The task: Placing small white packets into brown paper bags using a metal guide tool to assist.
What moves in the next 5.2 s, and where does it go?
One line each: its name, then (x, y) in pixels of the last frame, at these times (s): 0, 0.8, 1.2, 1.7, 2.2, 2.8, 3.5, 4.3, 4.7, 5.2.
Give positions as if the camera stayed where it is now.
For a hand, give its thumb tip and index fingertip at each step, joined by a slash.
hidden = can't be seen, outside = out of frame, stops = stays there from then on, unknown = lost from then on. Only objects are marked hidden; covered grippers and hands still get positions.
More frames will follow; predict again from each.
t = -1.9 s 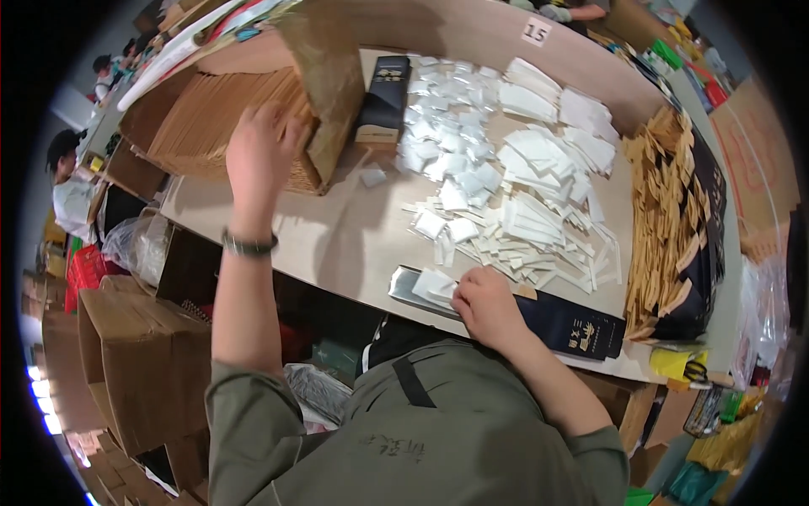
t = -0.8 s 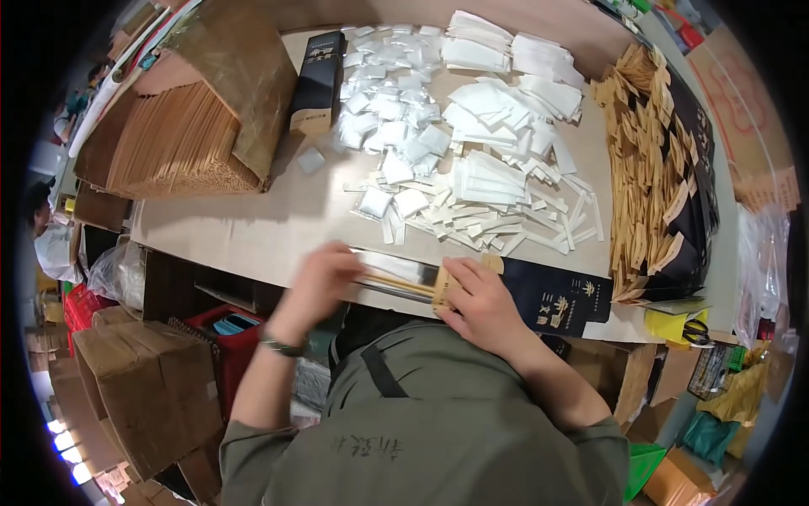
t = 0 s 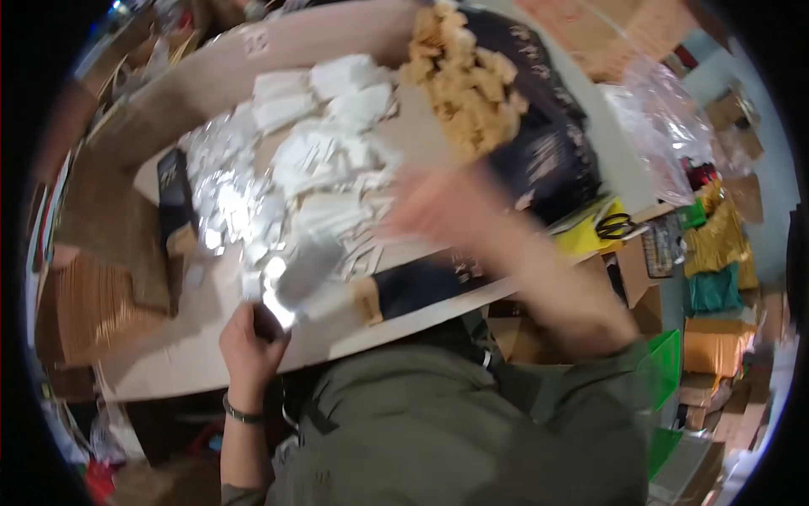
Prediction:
shiny metal guide tray: (301, 278) (326, 327) (299, 337) (299, 337) (299, 337) (299, 337) (281, 314) (383, 307) (330, 312) (326, 331)
navy and brown paper bag: (525, 164) (541, 174) (541, 174) (541, 174) (541, 174) (541, 174) (541, 174) hidden hidden hidden
navy and brown paper bag: (423, 285) (433, 274) (407, 291) (407, 291) (407, 291) (407, 291) (409, 296) (561, 197) stops
navy and brown paper bag: hidden hidden hidden hidden hidden hidden (442, 268) (442, 268) (431, 277) (424, 277)
pair of wooden chopsticks: hidden hidden hidden hidden hidden (90, 293) (314, 305) hidden hidden hidden
long white napkin packet: hidden hidden (333, 212) (333, 212) (322, 218) (303, 333) (299, 306) hidden hidden hidden
small square clear packet: (195, 275) (195, 275) (221, 292) (256, 312) (303, 334) hidden hidden hidden hidden hidden
thin white toothpick packet: hidden (408, 241) (398, 241) (369, 198) (318, 202) (305, 339) hidden hidden hidden hidden
left hand: (284, 333)/(267, 325) (310, 368)/(285, 327) (219, 287)/(209, 266) (244, 310)/(240, 307) (134, 294)/(126, 292) (110, 328)/(116, 325) (315, 318)/(306, 304) (377, 354)/(370, 315) (321, 351)/(296, 318) (319, 368)/(303, 322)
right hand: (399, 226)/(402, 226) (361, 306)/(373, 305) (409, 252)/(414, 248) (378, 201)/(380, 199) (343, 218)/(347, 215) (325, 341)/(323, 321) (357, 338)/(355, 311) (411, 318)/(402, 284) (362, 307)/(378, 304) (355, 311)/(368, 307)

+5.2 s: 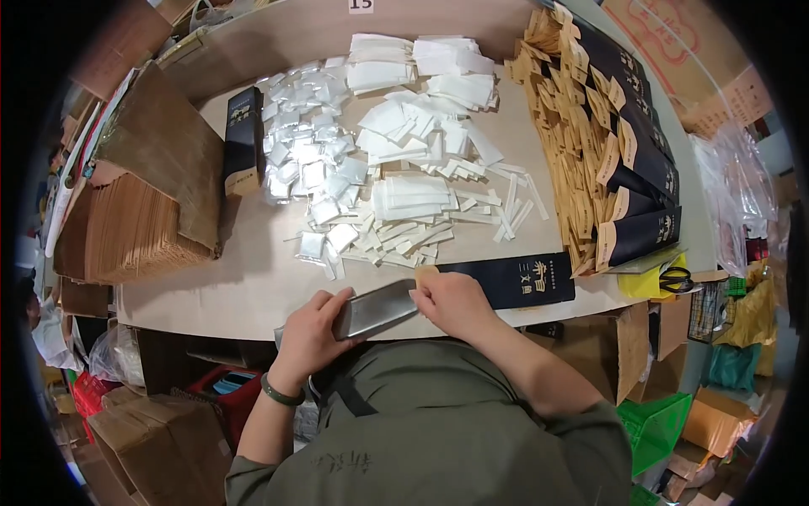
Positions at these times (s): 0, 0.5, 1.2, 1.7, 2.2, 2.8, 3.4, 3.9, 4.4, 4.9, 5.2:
shiny metal guide tray: (378, 309) (375, 300) (342, 302) (342, 302) (342, 302) (342, 302) (331, 299) (355, 311) (423, 289) (381, 293) (368, 304)
navy and brown paper bag: (501, 283) (500, 286) (450, 301) (450, 301) (450, 301) (450, 301) (455, 302) (489, 311) (639, 236) stops
navy and brown paper bag: hidden hidden hidden hidden hidden hidden (507, 280) (507, 280) (507, 280) (505, 280) (488, 285)
pair of wooden chopsticks: hidden hidden hidden hidden (153, 210) (132, 234) (366, 305) hidden hidden hidden hidden
long white napkin packet: hidden (417, 193) (417, 193) (417, 190) (336, 284) (349, 305) (360, 292) hidden hidden hidden hidden
small square clear packet: (325, 211) (325, 211) (333, 212) (336, 299) (338, 301) hidden hidden hidden hidden hidden hidden
thin white toothpick packet: hidden (477, 217) (477, 231) (416, 176) (333, 282) (346, 301) hidden hidden hidden hidden hidden
left hand: (360, 343)/(357, 295) (360, 335)/(342, 288) (328, 223)/(333, 200) (335, 301)/(328, 316) (165, 212)/(159, 219) (158, 282)/(163, 271) (339, 303)/(339, 297) (354, 328)/(340, 280) (417, 341)/(419, 308) (354, 334)/(340, 289) (363, 321)/(358, 272)
right hand: (412, 295)/(426, 295) (418, 291)/(427, 284) (489, 237)/(496, 234) (439, 186)/(444, 183) (362, 285)/(374, 280) (384, 313)/(386, 298) (405, 331)/(404, 306) (391, 330)/(375, 308) (476, 305)/(480, 275) (428, 283)/(437, 284) (429, 268)/(439, 266)

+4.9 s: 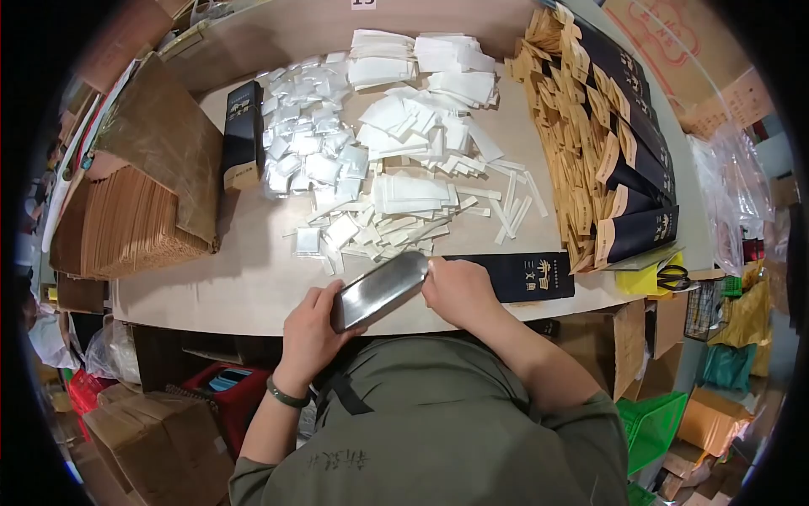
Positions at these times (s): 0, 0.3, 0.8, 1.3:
shiny metal guide tray: (379, 290) (367, 300) (335, 308) (335, 308)
navy and brown paper bag: (503, 277) (486, 282) (473, 282) (473, 282)
small square clear packet: (307, 240) (307, 240) (307, 240) (348, 306)
thin white toothpick packet: (479, 192) (479, 192) (470, 196) (412, 176)
left hand: (352, 331)/(338, 286) (361, 318)/(357, 269) (311, 241)/(300, 232) (327, 289)/(322, 276)
right hand: (426, 280)/(435, 281) (427, 265)/(437, 263) (485, 208)/(492, 203) (432, 196)/(438, 192)

